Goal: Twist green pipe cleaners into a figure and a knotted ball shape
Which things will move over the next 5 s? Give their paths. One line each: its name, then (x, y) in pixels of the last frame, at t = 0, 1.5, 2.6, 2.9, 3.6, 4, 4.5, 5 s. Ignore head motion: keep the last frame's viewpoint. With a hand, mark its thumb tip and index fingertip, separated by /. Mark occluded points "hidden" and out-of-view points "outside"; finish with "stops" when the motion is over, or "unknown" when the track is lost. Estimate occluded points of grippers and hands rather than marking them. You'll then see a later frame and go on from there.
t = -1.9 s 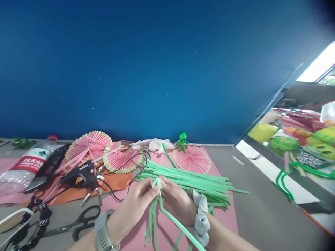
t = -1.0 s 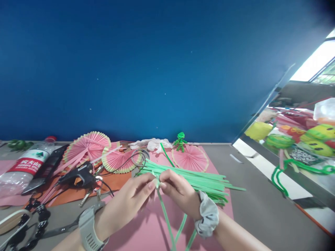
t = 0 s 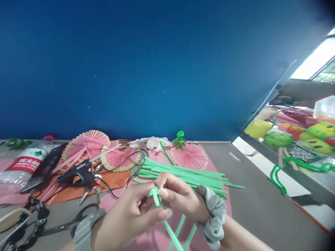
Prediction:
light green pipe cleaner knot with tails: (155, 196) (155, 197) (160, 208) (157, 194) (155, 189) (156, 189) (157, 190) (160, 195)
left hand: (163, 203)/(158, 209) (150, 190)/(150, 205) (161, 209)/(152, 222) (157, 188)/(157, 206) (150, 181)/(156, 177) (153, 183)/(159, 180) (152, 184)/(159, 181) (152, 188)/(158, 194)
right hand: (162, 191)/(163, 195) (162, 204)/(163, 203) (168, 195)/(169, 201) (164, 193)/(165, 196) (163, 180)/(167, 192) (164, 179)/(167, 194) (165, 180)/(167, 194) (167, 188)/(169, 194)

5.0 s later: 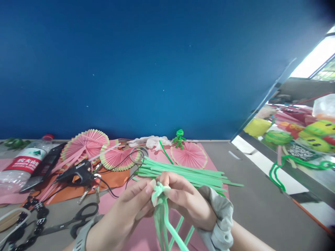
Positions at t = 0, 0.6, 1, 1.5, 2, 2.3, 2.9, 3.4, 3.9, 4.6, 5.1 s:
light green pipe cleaner knot with tails: (159, 194) (161, 195) (158, 190) (156, 188) (160, 201) (162, 206) (164, 212) (166, 224) (160, 219) (159, 192) (154, 190)
left hand: (151, 187)/(157, 193) (158, 190)/(156, 207) (152, 183)/(156, 197) (157, 187)/(157, 195) (150, 189)/(150, 207) (153, 197)/(151, 219) (158, 204)/(153, 221) (161, 218)/(158, 233) (153, 210)/(153, 228) (153, 191)/(159, 194) (153, 185)/(156, 192)
right hand: (166, 187)/(169, 193) (165, 193)/(170, 194) (166, 179)/(165, 190) (166, 176)/(167, 192) (168, 184)/(173, 207) (172, 192)/(181, 214) (162, 223)/(171, 222) (174, 234)/(176, 233) (168, 201)/(165, 202) (164, 190)/(166, 189) (163, 188)/(163, 193)

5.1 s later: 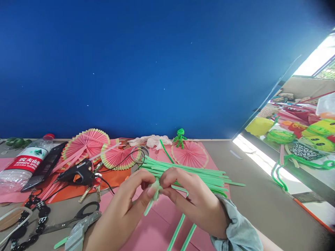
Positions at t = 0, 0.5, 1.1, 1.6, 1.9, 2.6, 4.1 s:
light green pipe cleaner knot with tails: (155, 190) (155, 195) (152, 196) (153, 195) (154, 195) (160, 193) (161, 189)
left hand: (154, 185)/(157, 192) (153, 188)/(155, 201) (152, 182)/(151, 196) (151, 183)/(154, 195) (153, 182)/(154, 195) (154, 185)/(159, 194) (156, 181)/(157, 194)
right hand: (164, 188)/(164, 193) (158, 196)/(160, 200) (157, 198)/(160, 204) (158, 182)/(160, 199) (159, 183)/(164, 201) (162, 176)/(162, 193) (163, 171)/(163, 186)

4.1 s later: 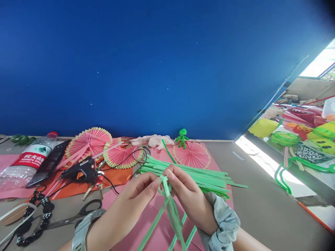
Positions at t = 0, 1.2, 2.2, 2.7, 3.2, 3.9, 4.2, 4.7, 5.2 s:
light green pipe cleaner knot with tails: (165, 188) (163, 177) (163, 177) (168, 187) (163, 187) (162, 186) (162, 188) (161, 193) (164, 206)
left hand: (159, 180)/(161, 193) (163, 186)/(164, 195) (163, 190)/(163, 194) (166, 202)/(173, 206) (164, 198)/(171, 190) (158, 196)/(167, 190) (153, 188)/(161, 183) (155, 181)/(156, 198) (161, 196)/(160, 210)
right hand: (166, 170)/(166, 185) (168, 167)/(170, 177) (163, 179)/(165, 182) (172, 187)/(171, 194) (173, 181)/(167, 191) (170, 178)/(166, 192) (167, 176)/(169, 188) (167, 187)/(170, 197) (169, 189)/(171, 209)

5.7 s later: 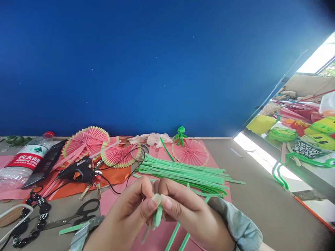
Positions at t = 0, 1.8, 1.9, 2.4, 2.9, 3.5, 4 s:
light green pipe cleaner knot with tails: (158, 211) (154, 188) (157, 182) (161, 181) (148, 166) (155, 172) (156, 173)
left hand: (156, 193)/(149, 208) (147, 173)/(154, 186) (143, 168)/(152, 176) (161, 187)/(172, 196) (150, 176)/(153, 179) (152, 179)/(155, 190) (151, 179)/(158, 183)
right hand: (163, 196)/(171, 212) (161, 174)/(164, 193) (164, 166)/(168, 183) (168, 164)/(165, 179) (154, 175)/(155, 175) (163, 169)/(159, 166) (163, 173)/(157, 167)

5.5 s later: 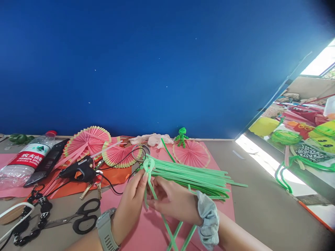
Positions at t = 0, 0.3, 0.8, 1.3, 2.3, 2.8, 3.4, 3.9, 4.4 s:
light green pipe cleaner knot with tails: (149, 167) (147, 165) (150, 167) (175, 201) (158, 173) (177, 211) (165, 179) (158, 167) (157, 170)
left hand: (144, 182)/(147, 172) (145, 177)/(146, 169) (149, 174)/(151, 181) (167, 200)/(170, 217) (150, 179)/(151, 189) (166, 208)/(168, 221) (155, 182)/(162, 180) (149, 172)/(144, 188) (150, 173)/(151, 182)
right hand: (150, 200)/(154, 196) (158, 181)/(156, 185) (156, 190)/(152, 189) (167, 179)/(168, 184) (172, 183)/(171, 187) (175, 190)/(179, 187) (172, 171)/(176, 175) (168, 173)/(167, 175) (173, 187)/(171, 190)

